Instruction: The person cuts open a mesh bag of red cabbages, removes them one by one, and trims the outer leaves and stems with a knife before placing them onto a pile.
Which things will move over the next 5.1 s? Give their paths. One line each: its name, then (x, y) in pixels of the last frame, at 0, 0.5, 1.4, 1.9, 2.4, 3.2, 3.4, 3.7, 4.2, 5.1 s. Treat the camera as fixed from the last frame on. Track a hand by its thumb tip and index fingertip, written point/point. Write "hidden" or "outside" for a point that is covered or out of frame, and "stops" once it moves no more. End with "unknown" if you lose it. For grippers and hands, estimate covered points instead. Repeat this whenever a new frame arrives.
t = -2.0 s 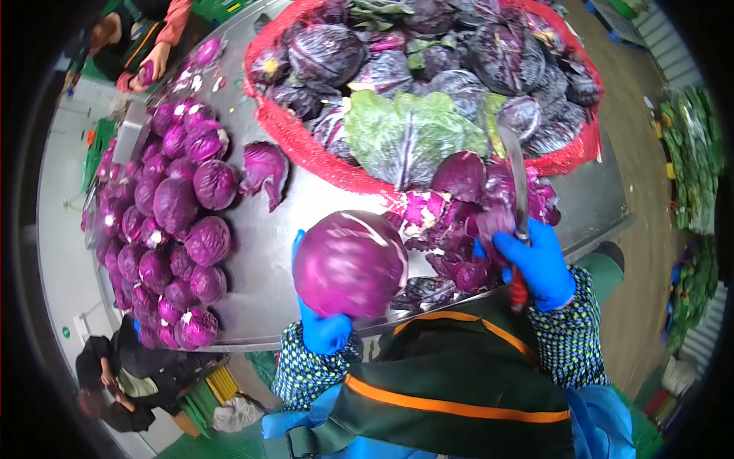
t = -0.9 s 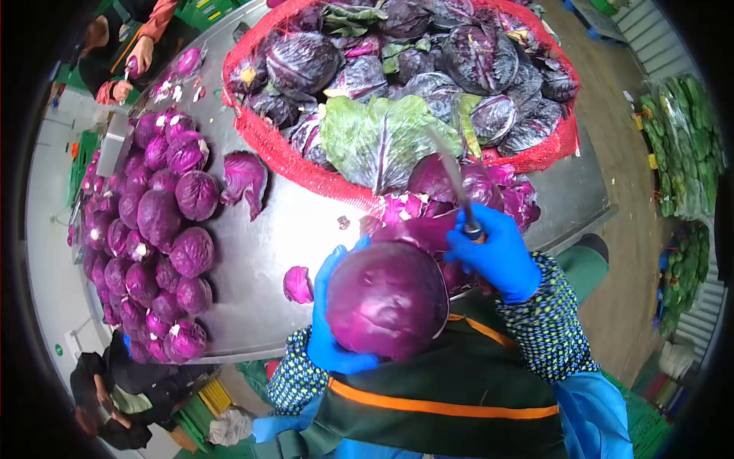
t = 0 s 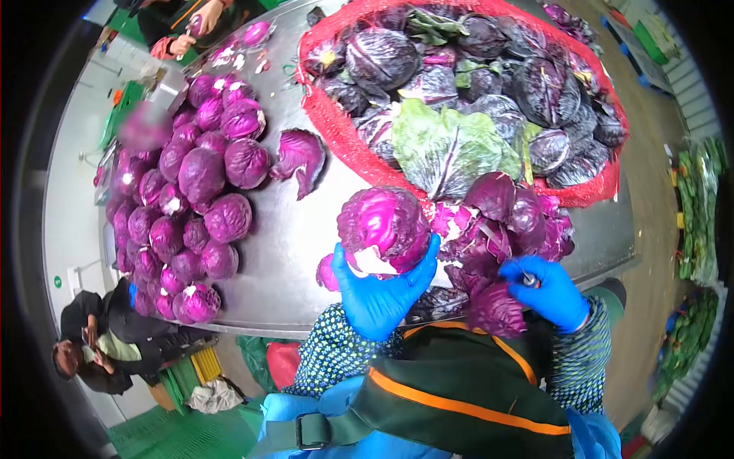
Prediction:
red-handled knife: (529, 275) hidden hidden hidden (564, 266) (571, 193) (593, 194) (585, 221) (522, 141) (521, 207)
trimmed red cabbage: (383, 232) (277, 233) hidden hidden hidden hidden hidden hidden hidden hidden
red cabbage: hidden hidden hidden hidden hidden hidden hidden (482, 139) (494, 161) (457, 257)
large green cabbage leaf: (450, 149) (450, 149) (450, 149) (450, 149) (450, 149) (450, 149) (450, 149) (528, 196) (504, 219) hidden
bunch of purple cabbage leaves: (495, 229) (495, 229) (495, 229) (495, 229) (495, 229) (542, 181) (566, 180) (551, 201) stops
small purple leaf piece: (328, 272) (328, 272) (328, 272) (328, 272) (328, 272) (328, 272) (328, 272) (328, 272) (423, 235) (582, 267)
left hand: (337, 237)/(409, 220) (249, 242)/(275, 223) (259, 414)/(296, 357) unknown
right hand: (508, 286)/(502, 258) (432, 286)/(422, 278) (488, 241)/(483, 233) unknown

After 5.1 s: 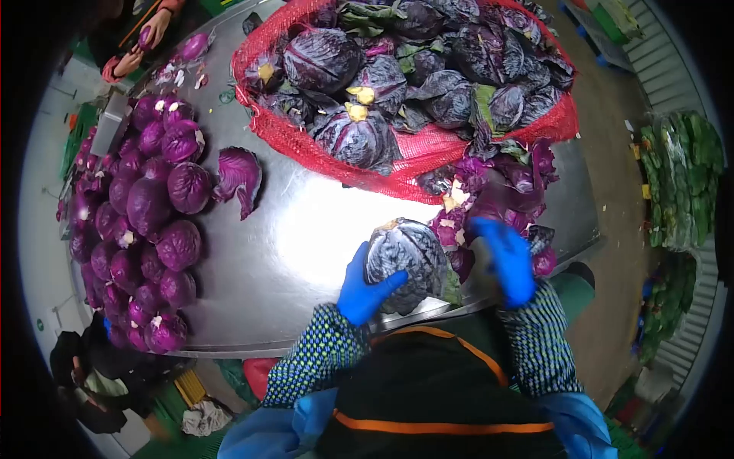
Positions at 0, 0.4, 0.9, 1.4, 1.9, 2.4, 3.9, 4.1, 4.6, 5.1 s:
red-handled knife: (467, 209) (466, 239) (388, 238) (408, 238) (487, 240) (477, 244) (446, 233) (455, 227) (479, 208) (440, 222)
red cabbage: (405, 264) (370, 248) (366, 242) (369, 239) (440, 258) (430, 259) (430, 243) (438, 241) (416, 279) (422, 277)
left hand: (400, 275)/(374, 243) (386, 275)/(375, 223) (381, 257)/(346, 209) (378, 239)/(348, 200) (374, 241)/(352, 191) (441, 281)/(395, 240) (448, 269)/(420, 211) (449, 266)/(419, 209) (419, 310)/(408, 264) (416, 302)/(449, 269)
right hand: (484, 234)/(478, 226) (452, 240)/(443, 232) (409, 264)/(414, 245) (410, 249)/(418, 242) (476, 260)/(484, 231) (464, 273)/(475, 248) (467, 270)/(461, 245) (470, 247)/(469, 220) (477, 198)/(465, 196) (438, 249)/(437, 224)

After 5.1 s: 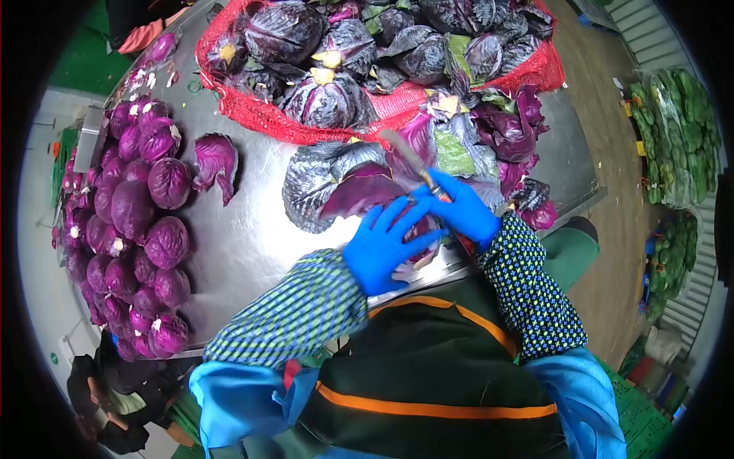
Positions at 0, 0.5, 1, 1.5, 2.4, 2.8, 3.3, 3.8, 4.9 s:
red-handled knife: (424, 178) (407, 201) (456, 213) (443, 231) (420, 193) (434, 220) (460, 198) (478, 172) (460, 224)
red cabbage: (411, 239) (390, 224) (378, 242) (405, 270) (394, 245) (411, 230) (411, 224) (393, 255) (416, 256)
left hand: (408, 266)/(437, 225) (416, 244)/(372, 197) (387, 275)/(342, 210) (383, 240)/(382, 222) (405, 283)/(391, 212) (431, 257)/(402, 200) (433, 247)/(401, 198) (398, 293)/(366, 214) (402, 260)/(417, 226)
right hand: (425, 206)/(422, 181) (427, 237)/(424, 206) (431, 191)/(435, 195) (432, 261)/(414, 225) (411, 212)/(405, 196) (456, 263)/(453, 233) (460, 229)/(458, 202) (450, 194)/(451, 201) (449, 249)/(423, 216)

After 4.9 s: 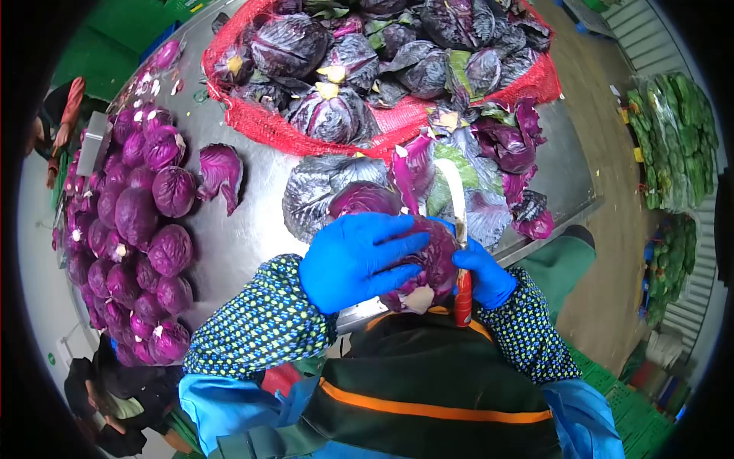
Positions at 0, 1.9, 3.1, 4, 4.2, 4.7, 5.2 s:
red-handled knife: (461, 235) (508, 218) (414, 217) (431, 232) (432, 230) (393, 227) (425, 238)
red cabbage: (419, 266) (314, 228) (375, 250) (409, 254) (385, 257) (396, 260) (375, 271)
left hand: (406, 269)/(420, 237) (319, 234)/(336, 211) (392, 282)/(344, 231) (417, 284)/(387, 227) (389, 294)/(354, 233) (418, 290)/(375, 236) (374, 276)/(351, 244)
right hand: (451, 259)/(425, 228) (484, 286)/(480, 290) (411, 235)/(413, 233) (427, 247)/(442, 218) (429, 238)/(431, 231) (403, 258)/(408, 223) (420, 251)/(417, 239)

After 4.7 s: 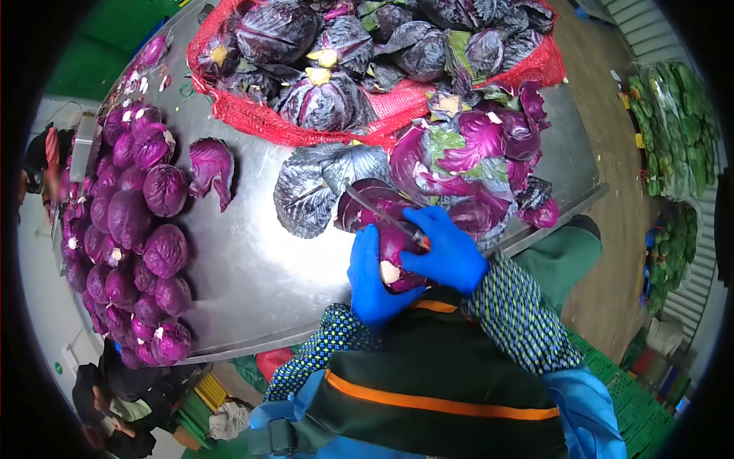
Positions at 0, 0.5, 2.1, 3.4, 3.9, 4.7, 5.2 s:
red-handled knife: (392, 220) (427, 230) (507, 191) hidden hidden (471, 181) (494, 177)
red cabbage: (396, 255) (375, 265) (308, 261) (108, 294) (74, 253) hidden hidden
left hand: (420, 284)/(373, 230) (374, 271)/(349, 237) (311, 279)/(321, 221) (98, 308)/(98, 279) (65, 269)/(70, 266) (151, 167)/(147, 146) (325, 120)/(279, 87)
right hand: (404, 253)/(408, 215) (421, 244)/(418, 231) (481, 220)/(476, 217) (392, 217)/(388, 207) (337, 185)/(339, 188) (448, 212)/(445, 207) (476, 194)/(471, 187)

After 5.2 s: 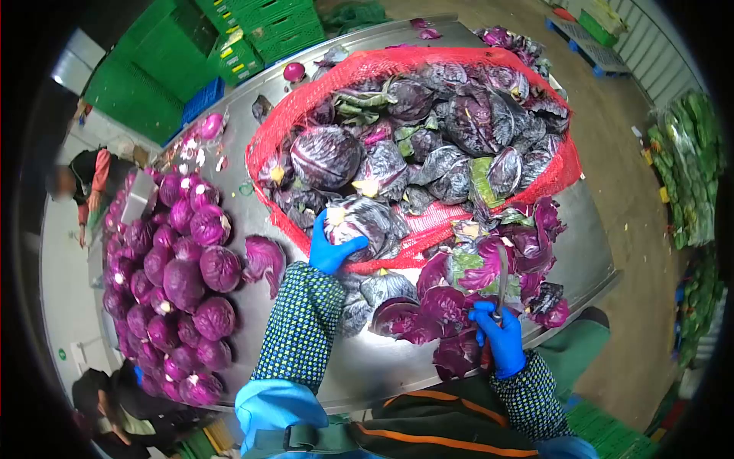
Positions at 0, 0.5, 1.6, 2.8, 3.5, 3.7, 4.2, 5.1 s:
red-handled knife: (500, 298) (474, 328) (460, 335) (485, 333) (431, 327) (414, 324) (439, 305) (457, 332)
red cabbage: (361, 228) (398, 312) (408, 329) (432, 335) (419, 340) (417, 340) (406, 350) (385, 371)
left hand: (366, 246)/(328, 208) (414, 351)/(396, 297) (397, 355)/(385, 321) (436, 365)/(414, 323) (435, 363)/(400, 323) (432, 360)/(399, 317) (408, 377)/(384, 327) (365, 359)/(370, 312)
right hand: (483, 313)/(481, 306) (470, 343)/(477, 311) (437, 345)/(448, 319) (473, 339)/(481, 330) (446, 347)/(441, 321) (442, 345)/(433, 323) (434, 333)/(440, 321) (450, 345)/(453, 308)

